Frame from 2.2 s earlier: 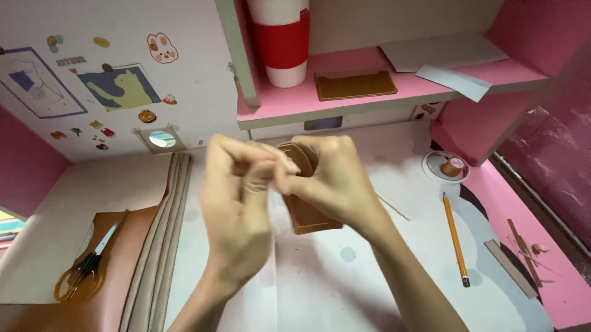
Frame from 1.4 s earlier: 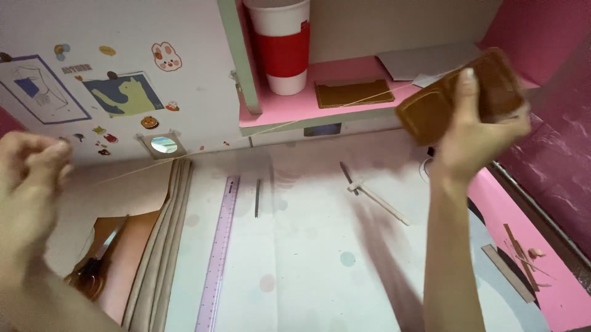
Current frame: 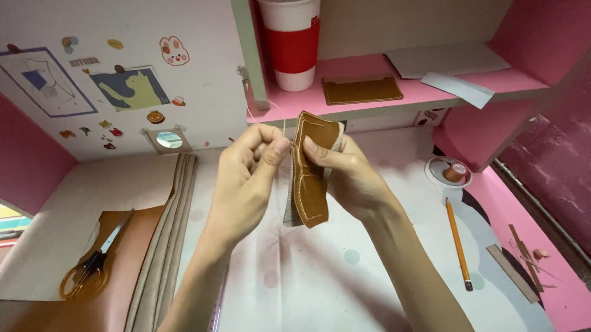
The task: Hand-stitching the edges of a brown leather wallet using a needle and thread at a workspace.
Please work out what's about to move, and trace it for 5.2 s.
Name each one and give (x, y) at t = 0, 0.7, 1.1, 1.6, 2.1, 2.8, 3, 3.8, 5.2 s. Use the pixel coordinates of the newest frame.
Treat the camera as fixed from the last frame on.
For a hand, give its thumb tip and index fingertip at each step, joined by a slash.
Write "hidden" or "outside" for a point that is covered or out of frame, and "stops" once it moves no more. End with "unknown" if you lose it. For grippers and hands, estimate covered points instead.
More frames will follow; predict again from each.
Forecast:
brown leather wallet: (312, 172) (309, 158) (322, 152) (328, 153) (352, 134) (343, 139) (338, 144) (328, 150) (330, 160)
sewing needle with thread: (284, 138) (276, 155) (280, 196) (303, 173) (383, 285) (294, 213) (294, 183) (301, 149) (306, 155)
left hand: (284, 141)/(284, 156) (283, 148)/(276, 168) (304, 173)/(289, 192) (308, 167)/(303, 174) (367, 308)/(358, 312) (286, 224)/(301, 217) (284, 174)/(302, 197) (295, 157)/(296, 172) (300, 156)/(298, 163)
right hand: (304, 142)/(316, 159) (301, 138)/(303, 144) (304, 130)/(315, 145) (307, 134)/(312, 139) (344, 112)/(351, 103) (333, 119)/(337, 114) (324, 125)/(333, 125) (309, 138)/(315, 142) (313, 156)/(313, 155)

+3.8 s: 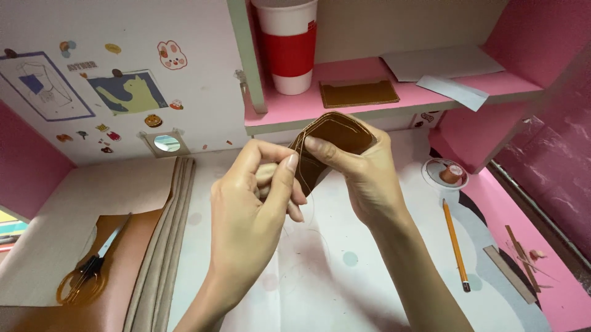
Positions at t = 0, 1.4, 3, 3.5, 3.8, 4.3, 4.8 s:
brown leather wallet: (325, 152) (327, 162) (457, 108) (349, 143) (333, 160) (329, 167) (329, 162)
sewing needle with thread: (298, 151) (304, 158) hidden (149, 118) (274, 152) (317, 160) (303, 157)
right hand: (306, 140)/(312, 144) (310, 158)/(310, 157) (472, 85)/(469, 79) (353, 129)/(340, 120) (338, 135)/(328, 142) (331, 143)/(317, 150) (312, 147)/(321, 160)

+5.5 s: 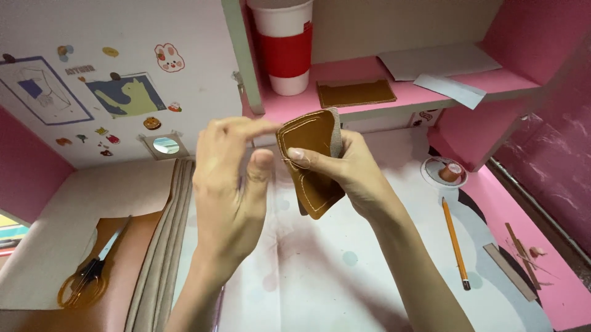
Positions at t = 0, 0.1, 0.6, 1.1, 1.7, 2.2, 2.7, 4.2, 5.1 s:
brown leather wallet: (314, 166) (316, 164) (317, 164) (319, 162) (350, 130) (408, 109) (419, 105) (318, 165) (310, 184)
sewing needle with thread: (288, 158) (292, 155) (298, 155) (297, 152) (261, 145) (156, 123) (64, 139) (243, 136) (248, 143)
left hand: (263, 153)/(279, 130) (274, 162)/(298, 143) (296, 156)/(295, 155) (292, 152)/(295, 152) (260, 156)/(260, 161) (152, 126)/(156, 133) (57, 144)/(52, 152) (282, 145)/(253, 159) (248, 143)/(238, 154)
right hand: (289, 153)/(301, 159) (295, 151)/(297, 149) (297, 148)/(300, 148) (298, 145)/(305, 149) (335, 117)/(341, 107) (398, 91)/(404, 84) (418, 81)/(415, 81) (297, 157)/(305, 151) (296, 173)/(294, 167)

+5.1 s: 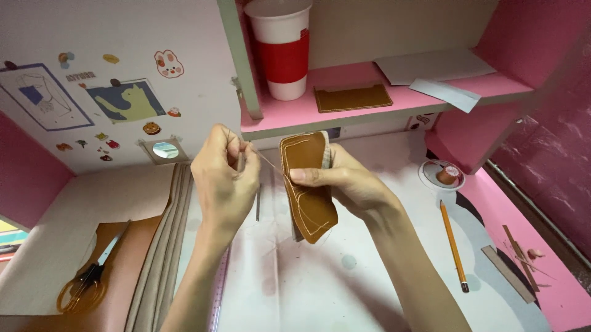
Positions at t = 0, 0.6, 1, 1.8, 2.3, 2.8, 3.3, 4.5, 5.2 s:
brown leather wallet: (309, 188) (317, 159) (329, 152) (343, 135) (322, 148) (321, 150) (320, 151) (310, 175) (403, 119)
sewing needle with thread: (248, 148) (286, 159) (293, 170) (306, 260) (278, 165) (290, 157) (287, 158) (253, 152) (43, 136)
left hand: (248, 148)/(238, 159) (283, 160)/(260, 170) (289, 173)/(255, 180) (308, 251)/(265, 231) (266, 169)/(286, 180) (283, 167)/(305, 174) (281, 166)/(304, 175) (239, 138)/(253, 135) (41, 134)/(48, 143)
right hand: (295, 178)/(293, 172) (293, 152)/(303, 138) (306, 138)/(316, 128) (330, 121)/(336, 117) (310, 136)/(318, 136) (299, 144)/(306, 151) (299, 147)/(304, 152) (288, 179)/(289, 165) (402, 107)/(397, 102)

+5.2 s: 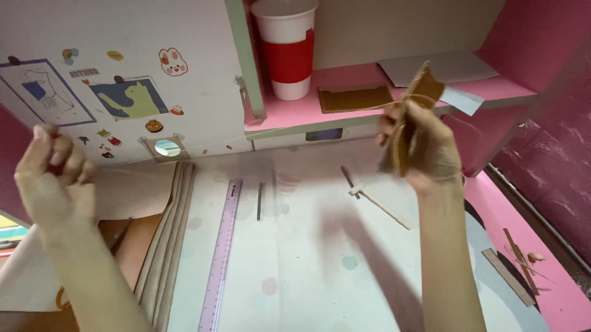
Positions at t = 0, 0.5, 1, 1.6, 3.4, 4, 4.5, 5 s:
brown leather wallet: (408, 120) (457, 111) (359, 147) (326, 166) (279, 170) stops
sewing needle with thread: (48, 131) (13, 202) (224, 148) (310, 161) (274, 149) (277, 146) stops
left hand: (46, 130)/(53, 139) (8, 196)/(8, 203) (224, 144)/(226, 141) (302, 166)/(296, 181) (262, 151)/(260, 137) (266, 147)/(266, 134) stops
right hand: (407, 108)/(402, 103) (466, 90)/(457, 84) (366, 132)/(353, 130) (322, 153)/(315, 157) unknown

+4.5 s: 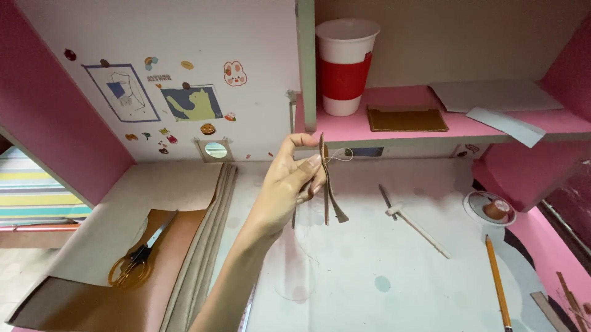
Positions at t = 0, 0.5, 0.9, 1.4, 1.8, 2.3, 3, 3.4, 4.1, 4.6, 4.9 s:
brown leather wallet: (328, 181) (329, 182) (326, 179) (346, 185) (346, 186) (349, 187) (388, 153) (473, 134) (365, 168) (357, 175) (360, 187)
sewing needle with thread: (328, 157) (329, 156) (320, 149) (327, 160) (325, 166) (330, 164) (256, 132) (168, 139) (325, 158) (303, 142) (281, 139)
left hand: (316, 156)/(317, 143) (314, 155)/(316, 142) (305, 150)/(310, 144) (319, 158)/(316, 143) (326, 159)/(318, 128) (319, 159)/(337, 157) (252, 135)/(265, 141) (159, 140)/(167, 145) (327, 156)/(331, 159) (304, 151)/(310, 153) (279, 140)/(278, 143)

